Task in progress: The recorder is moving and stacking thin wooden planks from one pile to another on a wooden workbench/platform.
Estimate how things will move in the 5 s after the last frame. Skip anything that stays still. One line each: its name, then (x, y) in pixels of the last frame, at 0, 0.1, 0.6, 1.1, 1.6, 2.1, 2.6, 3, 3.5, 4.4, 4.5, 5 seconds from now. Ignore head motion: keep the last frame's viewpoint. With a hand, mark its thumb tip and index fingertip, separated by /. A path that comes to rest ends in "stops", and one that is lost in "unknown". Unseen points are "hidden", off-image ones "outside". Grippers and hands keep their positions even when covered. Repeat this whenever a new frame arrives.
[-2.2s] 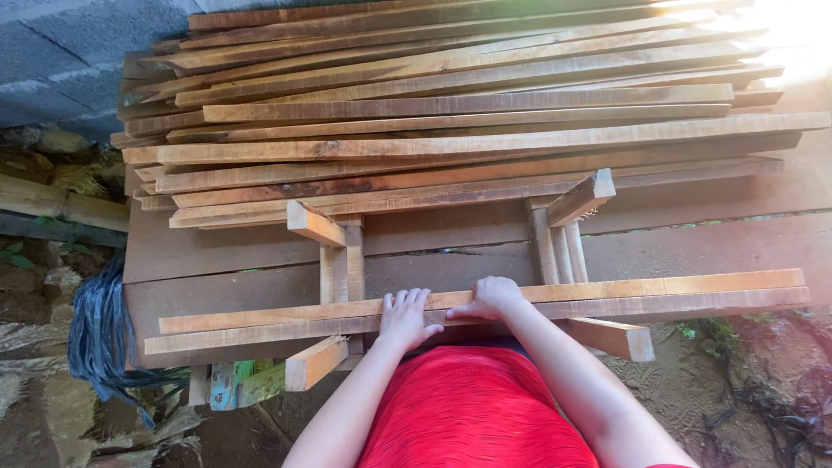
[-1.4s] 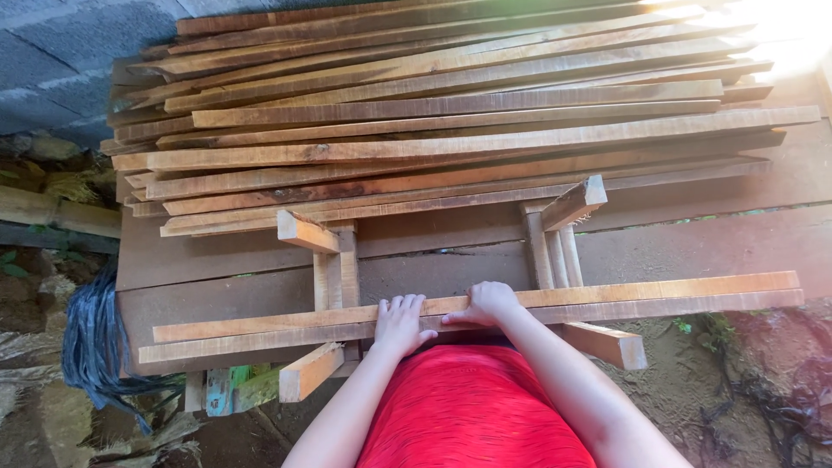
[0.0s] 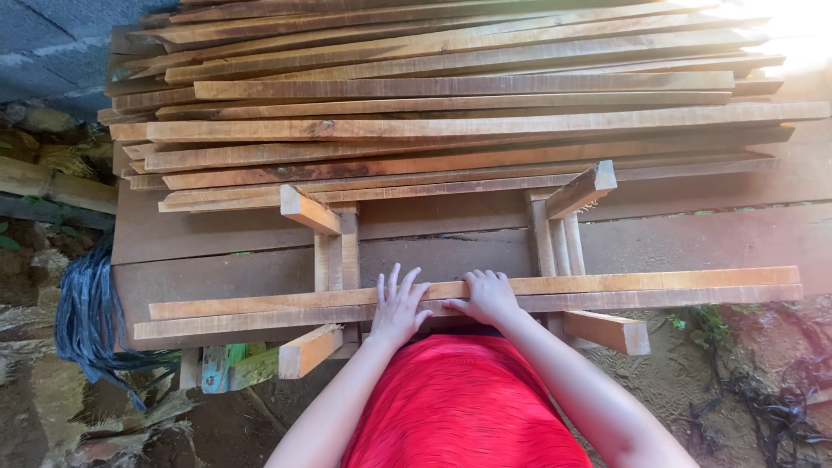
long knotted wooden plank: (486, 126) (486, 126) (486, 126) (486, 126) (486, 126) (486, 126) (486, 126) (486, 126) (486, 126) (486, 126) (486, 126) (480, 168)
left hand: (430, 315)/(425, 282) (429, 315)/(419, 274) (429, 313)/(414, 278) (426, 319)/(414, 276) (424, 318)/(413, 282) (423, 319)/(406, 284) (427, 316)/(413, 285) (427, 316)/(414, 284) (429, 294)/(414, 297) (429, 173)/(425, 168) (422, 157)/(411, 132) (415, 163)/(400, 171)
right hand: (446, 304)/(468, 281) (448, 305)/(467, 282) (447, 301)/(464, 282) (445, 304)/(462, 286) (443, 299)/(458, 283) (442, 303)/(460, 285) (448, 297)/(469, 287) (448, 313)/(465, 281) (462, 262)/(473, 251) (484, 163)/(492, 160) (481, 147)/(505, 118) (486, 166)/(501, 147)

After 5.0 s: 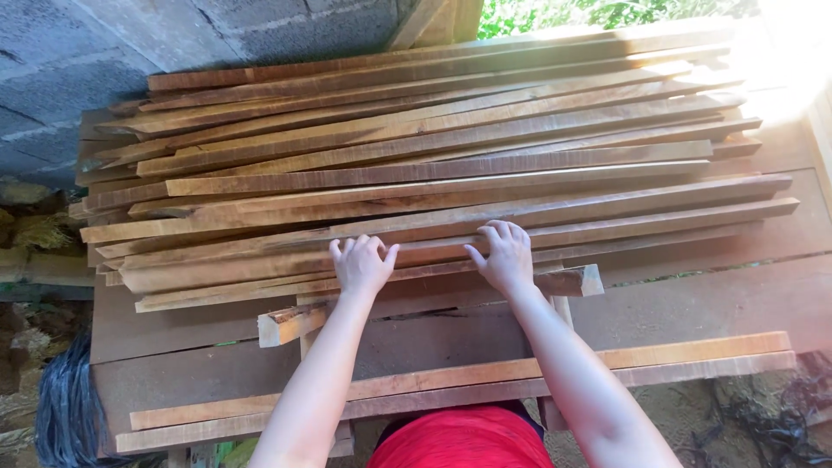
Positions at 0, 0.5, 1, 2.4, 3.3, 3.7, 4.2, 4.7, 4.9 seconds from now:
shorter brown wooden plank: (439, 170) (450, 170) (449, 187) (448, 314) (449, 347) stops
pale pointed wooden plank: (426, 189) (426, 189) (444, 196) (438, 234) stops
left hand: (396, 249)/(381, 255) (398, 208)/(383, 161) (391, 209)/(383, 172) (406, 332)/(392, 313) (407, 359)/(390, 340) (420, 415)/(416, 379) (411, 406)/(414, 380) stops
right hand: (469, 248)/(483, 228) (482, 199)/(494, 151) (483, 199)/(491, 168) (463, 325)/(479, 299) (454, 355)/(462, 335) (447, 358)/(460, 340) (440, 355)/(455, 343) (433, 365)/(439, 343) (433, 363)/(445, 341)

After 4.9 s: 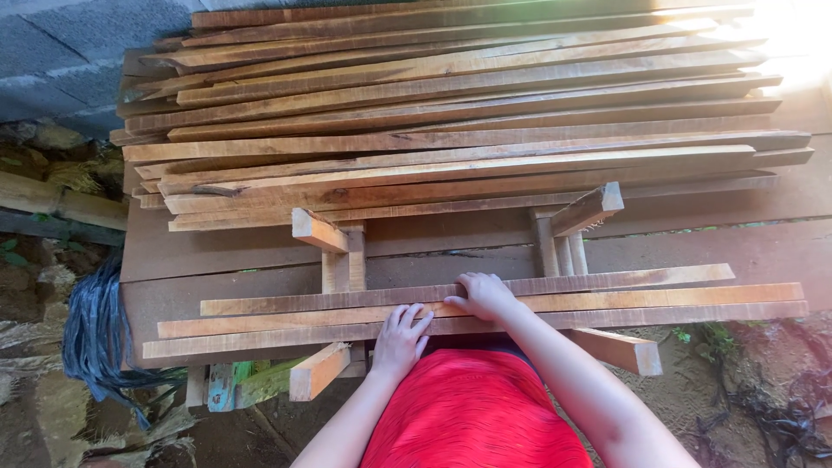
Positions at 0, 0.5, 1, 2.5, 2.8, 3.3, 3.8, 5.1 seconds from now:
shorter brown wooden plank: (468, 290) (471, 284) (469, 286) (459, 250) stops
pale pointed wooden plank: (459, 170) (459, 170) (459, 170) (459, 170) (463, 164) (478, 172) (465, 207) (479, 312)
left hand: (426, 338)/(429, 314) (425, 337)/(429, 312) (426, 336)/(430, 311) (432, 195)/(418, 161) (425, 195)/(418, 167) (418, 190)/(416, 167) (431, 226)/(414, 189) (427, 326)/(418, 304)
right hand: (447, 300)/(459, 283) (450, 285)/(459, 278) (450, 294)/(455, 277) (483, 188)/(500, 153) (490, 182)/(494, 158) (500, 190)/(506, 164) (496, 207)/(497, 184) (480, 323)/(490, 300)

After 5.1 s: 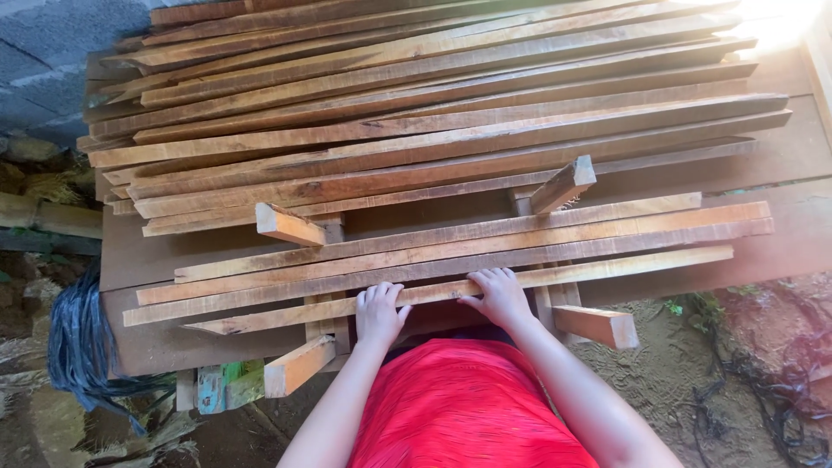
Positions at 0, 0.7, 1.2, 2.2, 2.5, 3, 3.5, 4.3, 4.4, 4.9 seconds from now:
long grey-brown wooden plank: (450, 266) (450, 266) (450, 266) (450, 266) (450, 266) (450, 266) (445, 262) (448, 285) (450, 287) (446, 281)
left hand: (409, 307)/(399, 285) (419, 317)/(405, 299) (417, 318)/(409, 300) (415, 314)/(402, 304) (412, 312)/(404, 297) (414, 314)/(404, 300) (415, 319)/(405, 299) (417, 317)/(390, 283) (416, 319)/(388, 280) (417, 319)/(391, 274)
right hand: (461, 300)/(471, 276) (466, 311)/(475, 290) (450, 308)/(462, 285) (452, 309)/(471, 296) (451, 308)/(459, 287) (449, 311)/(459, 290) (448, 273)/(458, 249) (452, 289)/(463, 275) stops

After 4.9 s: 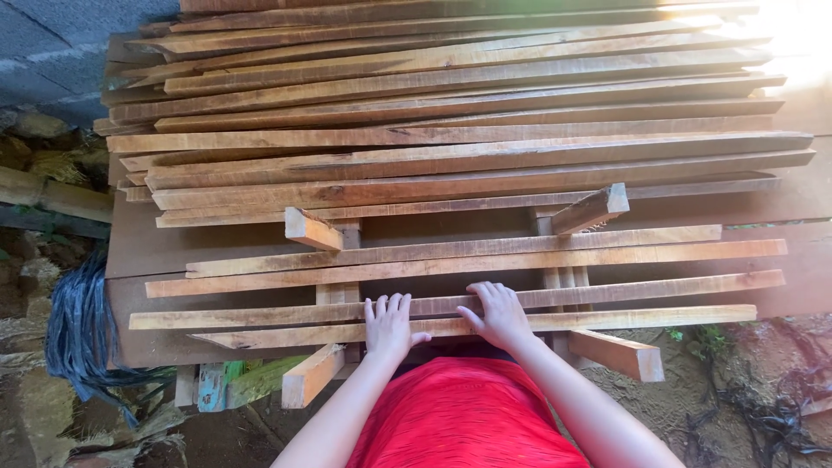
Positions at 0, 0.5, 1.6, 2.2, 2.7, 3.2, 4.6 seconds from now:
orange wooden plank: (468, 264) (468, 264) (468, 275) (469, 283) (467, 292) (470, 291) (473, 294)
long grey-brown wooden plank: (460, 304) (461, 313) (458, 310) (458, 310) (458, 310) (461, 311) (458, 269)
left hand: (428, 340)/(404, 292) (427, 340)/(405, 300) (427, 340)/(402, 297) (428, 340)/(406, 305) (427, 341)/(409, 310) (427, 340)/(411, 309) (421, 339)/(417, 327)
right hand: (461, 311)/(473, 296) (460, 317)/(474, 297) (469, 288)/(477, 275) (455, 291)/(470, 275) (456, 298)/(467, 283) (446, 312)/(465, 287) (442, 305)/(455, 296)

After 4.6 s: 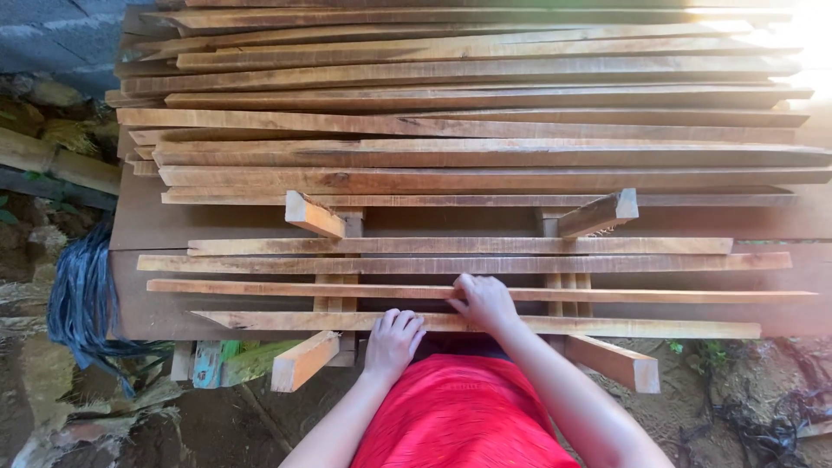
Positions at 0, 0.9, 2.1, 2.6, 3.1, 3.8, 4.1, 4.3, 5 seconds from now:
long grey-brown wooden plank: (465, 265) (465, 265) (462, 286) (468, 280) (468, 286) (467, 266) stops
left hand: (423, 334)/(419, 321) (421, 335)/(418, 315) (421, 334)/(420, 316) (422, 333)/(420, 315) (421, 332)/(420, 315) (420, 332)/(419, 315) (419, 333)/(420, 314) (418, 334)/(419, 315) (415, 326)/(397, 280)
right hand: (445, 301)/(460, 293) (449, 308)/(459, 298) (450, 295)/(461, 276) (451, 291)/(463, 278) (440, 288)/(452, 274) (437, 307)/(448, 292) (441, 300)/(455, 294) (443, 305)/(453, 295) (439, 313)/(447, 292)

